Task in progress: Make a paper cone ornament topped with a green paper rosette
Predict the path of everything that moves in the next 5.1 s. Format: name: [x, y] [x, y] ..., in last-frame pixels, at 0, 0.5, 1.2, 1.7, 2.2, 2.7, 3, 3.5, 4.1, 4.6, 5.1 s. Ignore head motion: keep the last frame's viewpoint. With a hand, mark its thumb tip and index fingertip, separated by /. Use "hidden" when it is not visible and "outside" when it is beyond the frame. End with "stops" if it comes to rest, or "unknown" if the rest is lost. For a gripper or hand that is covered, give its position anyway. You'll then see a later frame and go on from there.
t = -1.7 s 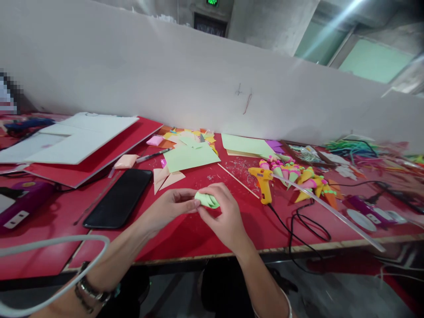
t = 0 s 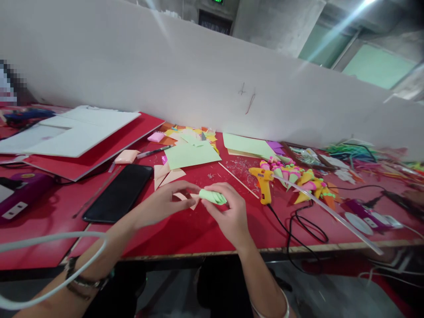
green paper rosette: [213, 197] [221, 189] [219, 189] [219, 186] [203, 194] [200, 192] [199, 192] [199, 192] [201, 192] [205, 197] [198, 199]
peach paper cone: [192, 202] [191, 204] [197, 194] [187, 196] hidden hidden hidden hidden [163, 202] stops
left hand: [196, 201]/[203, 193] [195, 210]/[197, 202] [199, 201]/[199, 189] [196, 198]/[197, 179] [199, 187]/[203, 185] [194, 185]/[198, 185] [195, 184]/[199, 184] [195, 185]/[200, 186] [206, 204]/[204, 173] [203, 206]/[208, 182] [203, 206]/[212, 197]
right hand: [206, 200]/[205, 192] [219, 189]/[220, 183] [219, 188]/[220, 181] [224, 185]/[221, 178] [199, 201]/[205, 180] [214, 194]/[209, 191] [211, 195]/[208, 191] [214, 194]/[209, 193] [217, 192]/[213, 192] [218, 190]/[215, 189] [214, 195]/[209, 192]

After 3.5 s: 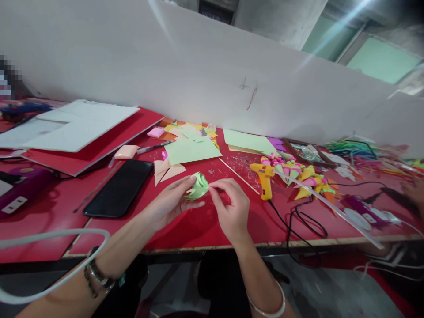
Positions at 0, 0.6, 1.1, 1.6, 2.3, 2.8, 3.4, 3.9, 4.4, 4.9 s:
green paper rosette: [199, 186] [202, 187] [205, 192] [199, 194] [197, 196] [195, 199] [190, 202] [191, 201] [196, 200] [198, 200]
left hand: [196, 180]/[201, 181] [206, 199]/[204, 168] [203, 200]/[209, 177] [203, 200]/[213, 192] [206, 201]/[212, 194] [204, 202]/[211, 191] [198, 182]/[209, 187] [202, 183]/[210, 192] [198, 181]/[210, 186] [194, 179]/[200, 182]
right hand: [215, 188]/[209, 188] [218, 186]/[214, 187] [219, 185]/[216, 184] [215, 190]/[210, 186] [213, 194]/[210, 192] [212, 193]/[210, 196] [208, 198]/[204, 197] [210, 197]/[205, 198] [215, 195]/[210, 195] [215, 194]/[209, 195]

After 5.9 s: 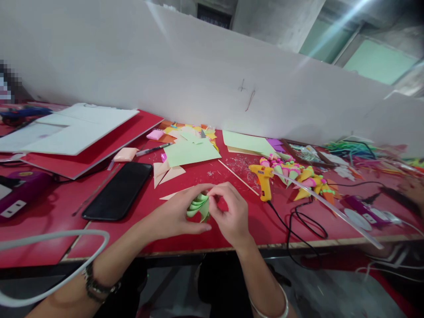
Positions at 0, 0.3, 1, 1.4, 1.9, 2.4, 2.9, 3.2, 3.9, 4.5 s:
green paper rosette: [199, 206] [197, 206] [192, 197] [190, 197] [193, 198] [195, 202] [192, 200] [193, 194] [196, 203] [205, 194]
left hand: [210, 225]/[216, 189] [203, 216]/[207, 207] [201, 204]/[202, 199] [199, 203]/[197, 198] [193, 205]/[198, 195] [201, 214]/[208, 202] [196, 208]/[202, 205] [199, 202]/[201, 196] [199, 213]/[210, 184] [199, 201]/[206, 185]
right hand: [213, 197]/[207, 199] [211, 198]/[205, 201] [205, 203]/[203, 190] [193, 209]/[197, 188] [186, 207]/[190, 188] [192, 209]/[187, 192] [191, 212]/[190, 187] [187, 209]/[192, 182] [191, 210]/[188, 197] [201, 201]/[204, 189]

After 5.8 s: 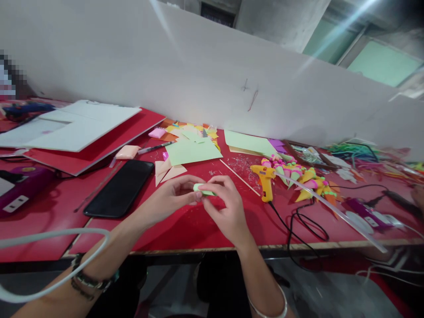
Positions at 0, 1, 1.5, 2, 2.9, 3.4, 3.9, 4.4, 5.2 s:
green paper rosette: [204, 189] [209, 193] [207, 196] [213, 194] [206, 198] [206, 197] [205, 196] [206, 194] [222, 186]
peach paper cone: [168, 196] [168, 196] [168, 196] [168, 196] [168, 196] [168, 196] [168, 196] [168, 196] [199, 191]
left hand: [203, 194]/[207, 185] [202, 192]/[205, 187] [202, 191]/[202, 191] [202, 189]/[203, 192] [201, 189]/[200, 194] [201, 187]/[201, 195] [200, 186]/[198, 195] [198, 189]/[197, 194] [201, 199]/[203, 184]
right hand: [207, 196]/[198, 188] [205, 197]/[200, 187] [202, 203]/[199, 188] [205, 198]/[203, 190] [204, 203]/[199, 193] [204, 202]/[197, 196] [203, 203]/[196, 198] [205, 200]/[199, 196] [220, 187]/[219, 183]

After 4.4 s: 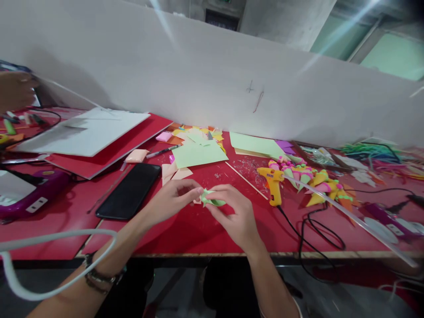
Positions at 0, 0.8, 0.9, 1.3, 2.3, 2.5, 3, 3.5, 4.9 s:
green paper rosette: [212, 198] [227, 190] [230, 190] [226, 192] [221, 195] [221, 197] [223, 197] [219, 197] [210, 199]
peach paper cone: [197, 200] [204, 194] [206, 194] [204, 195] [202, 197] [202, 198] [203, 199] [202, 198] [197, 203]
left hand: [203, 192]/[202, 197] [206, 203]/[208, 188] [207, 204]/[209, 187] [209, 206]/[210, 188] [208, 207]/[207, 189] [206, 208]/[207, 189] [207, 209]/[207, 190] [207, 207]/[208, 192] [207, 208]/[214, 191]
right hand: [211, 203]/[205, 200] [225, 191]/[225, 187] [226, 191]/[227, 186] [223, 194]/[224, 189] [215, 202]/[214, 198] [215, 203]/[213, 200] [215, 202]/[215, 199] [218, 200]/[213, 194] [194, 220]/[221, 171]

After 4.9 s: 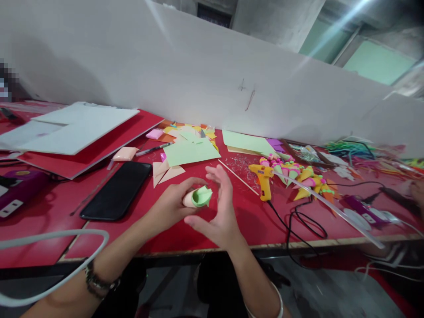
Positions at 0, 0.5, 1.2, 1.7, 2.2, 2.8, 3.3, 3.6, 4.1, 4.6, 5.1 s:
green paper rosette: [202, 196] [200, 191] [205, 186] [206, 184] [206, 186] [205, 187] [204, 188] [204, 187] [213, 184] [215, 195] [215, 198]
peach paper cone: [189, 201] [190, 196] [193, 196] [192, 198] [193, 200] [195, 199] [194, 199] [195, 200] [200, 190] [204, 196] [206, 199]
left hand: [200, 205]/[207, 188] [214, 202]/[206, 173] [205, 199]/[205, 200] [197, 185]/[193, 213] [195, 185]/[206, 200] [197, 190]/[209, 179] [195, 189]/[206, 178] [196, 186]/[208, 177] [208, 204]/[209, 178] [198, 201]/[204, 194] [201, 210]/[206, 205]
right hand: [186, 217]/[212, 168] [187, 207]/[191, 187] [210, 189]/[204, 182] [207, 189]/[204, 181] [203, 193]/[202, 180] [204, 193]/[200, 183] [200, 196]/[200, 183] [206, 193]/[203, 181] [207, 193]/[210, 173] [201, 203]/[214, 169] [198, 208]/[197, 193]

